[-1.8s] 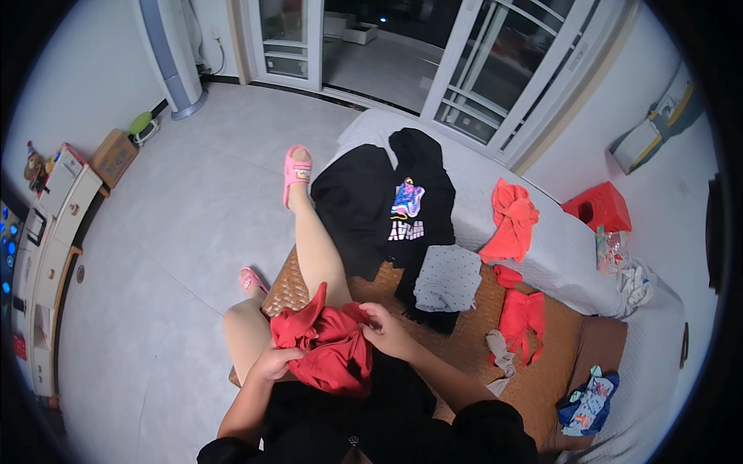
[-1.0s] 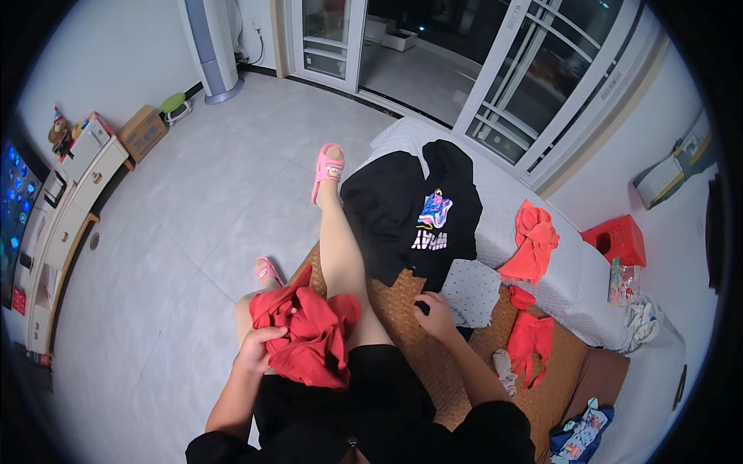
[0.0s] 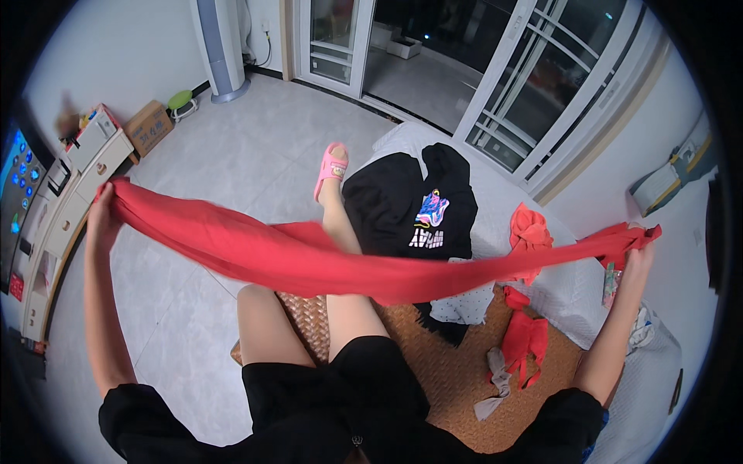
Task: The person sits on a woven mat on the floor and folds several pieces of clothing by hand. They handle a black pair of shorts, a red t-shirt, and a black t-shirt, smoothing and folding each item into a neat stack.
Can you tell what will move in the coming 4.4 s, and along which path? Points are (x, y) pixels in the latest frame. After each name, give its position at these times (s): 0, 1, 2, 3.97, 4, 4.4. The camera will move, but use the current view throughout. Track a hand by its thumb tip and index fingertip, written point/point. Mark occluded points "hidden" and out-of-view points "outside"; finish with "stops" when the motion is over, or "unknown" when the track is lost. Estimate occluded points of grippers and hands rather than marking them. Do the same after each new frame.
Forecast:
red long-sleeved shirt with panda print: (325, 264) (312, 352) (305, 342) (481, 339) (469, 332) (404, 298)
left hand: (104, 183)/(115, 182) (247, 338)/(251, 326) (268, 332)/(270, 333) (279, 272)/(278, 246) (273, 274)/(268, 250) (271, 197)/(280, 175)
right hand: (655, 232)/(652, 237) (457, 343)/(450, 336) (309, 363)/(309, 349) (644, 195)/(626, 203) (618, 226)/(605, 226) (532, 293)/(533, 283)

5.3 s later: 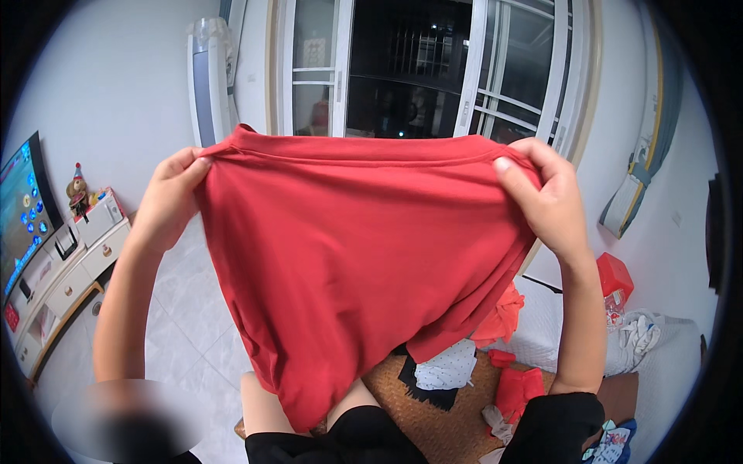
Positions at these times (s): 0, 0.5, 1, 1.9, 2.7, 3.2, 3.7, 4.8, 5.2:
red long-sleeved shirt with panda print: (354, 255) (338, 272) (315, 361) (329, 409) (326, 406) (325, 422) (331, 417) stops
left hand: (201, 154)/(217, 152) (204, 154)/(206, 158) (206, 403)/(206, 395) (283, 379)/(276, 368) (257, 406)/(257, 401) (256, 441)/(263, 431) (261, 439)/(263, 430) (263, 431)/(266, 423) (263, 433)/(266, 424)
right hand: (504, 166)/(500, 169) (470, 164)/(455, 161) (421, 376)/(414, 374) (375, 356)/(382, 357) (428, 375)/(429, 369) (430, 393)/(428, 390) (421, 393)/(415, 388) (408, 402)/(407, 397) (403, 400)/(401, 392)

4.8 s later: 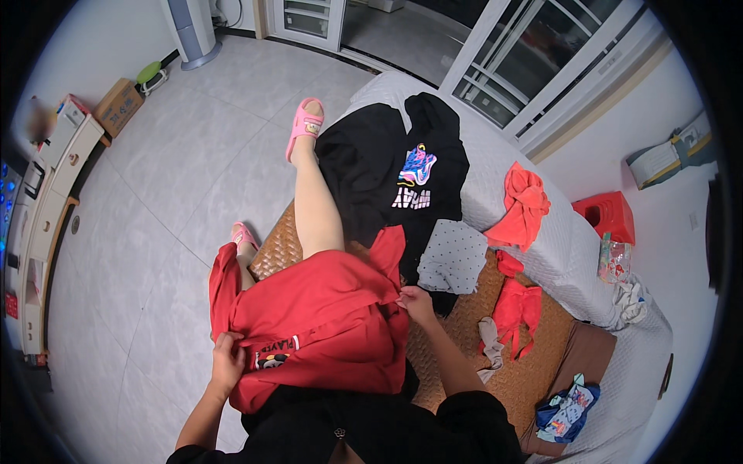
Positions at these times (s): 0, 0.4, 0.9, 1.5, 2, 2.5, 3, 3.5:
red long-sleeved shirt with panda print: (316, 325) (315, 325) (317, 326) (335, 126) (366, 310) (328, 455) (383, 409) (382, 347)
left hand: (238, 348)/(240, 338) (238, 350)/(241, 339) (213, 335)/(218, 326) unknown
right hand: (401, 297)/(400, 290) (396, 294)/(395, 285) (391, 285)/(391, 284) (657, 125)/(650, 102) (693, 316)/(678, 311) (428, 391)/(415, 387) (432, 357)/(423, 347) (498, 313)/(499, 293)

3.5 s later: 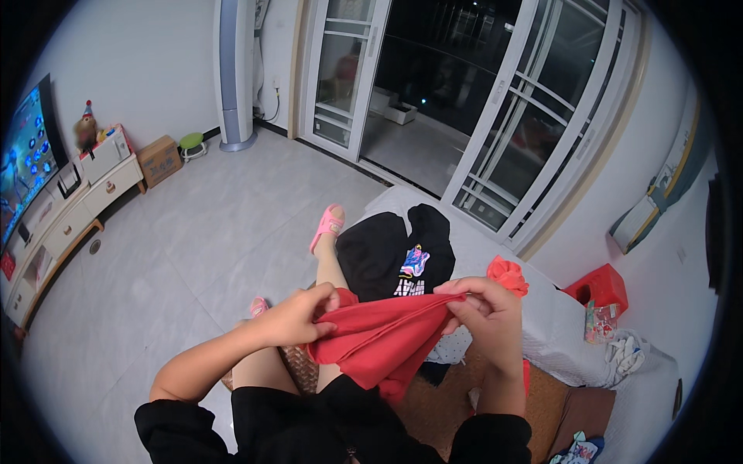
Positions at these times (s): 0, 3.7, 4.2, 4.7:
red long-sleeved shirt with panda print: (383, 339) (526, 322) (527, 323) (468, 317)
left hand: (331, 327)/(331, 308) (398, 355)/(404, 338) (391, 362)/(398, 353) (319, 307)/(318, 303)

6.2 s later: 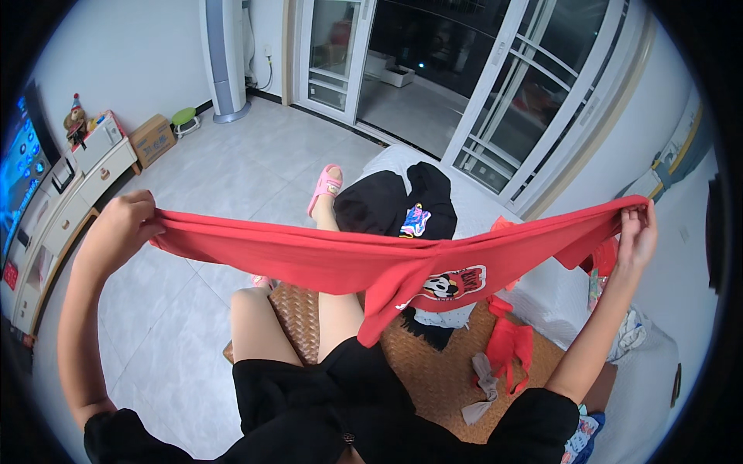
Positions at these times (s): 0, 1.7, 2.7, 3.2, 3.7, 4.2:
red long-sleeved shirt with panda print: (412, 269) (231, 243) (231, 323) (229, 320) (230, 323) (253, 317)
right hand: (648, 202)/(644, 202) (419, 238)/(415, 236) (264, 418)/(255, 404) (274, 406)/(265, 393) (305, 449)/(265, 435) (297, 446)/(279, 451)

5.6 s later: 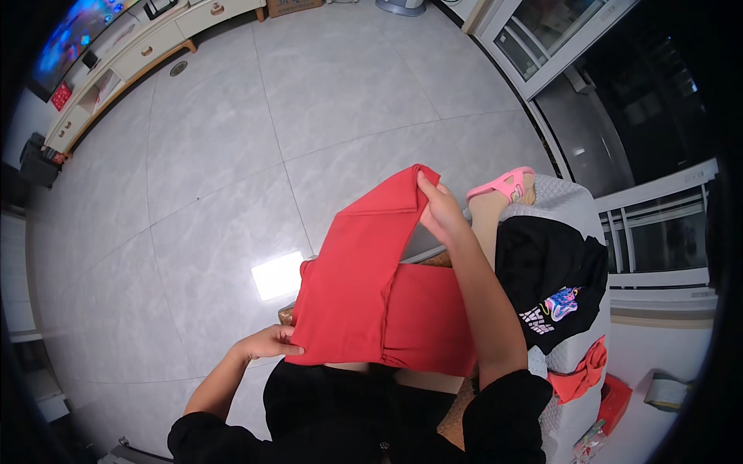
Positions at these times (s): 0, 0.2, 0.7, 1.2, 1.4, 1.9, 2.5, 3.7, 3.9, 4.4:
red long-sleeved shirt with panda print: (374, 302) (375, 303) (390, 308) (395, 310) (394, 310) (389, 315) stops
left hand: (303, 347)/(312, 342) (301, 336)/(300, 330) (379, 300)/(385, 284) (330, 253)/(344, 267) (334, 281)/(344, 289) (328, 275)/(332, 281) (331, 276)/(332, 274) (329, 255)/(330, 263) (313, 255)/(314, 261) (289, 298)/(306, 305)
right hand: (420, 174)/(405, 177) (404, 178)/(393, 181) (400, 187)/(387, 196) (364, 339)/(348, 325) (369, 348)/(353, 338) (380, 285)/(386, 289) (380, 275)/(380, 284) (368, 310)/(368, 303) (375, 307)/(381, 299) (320, 325)/(321, 307)

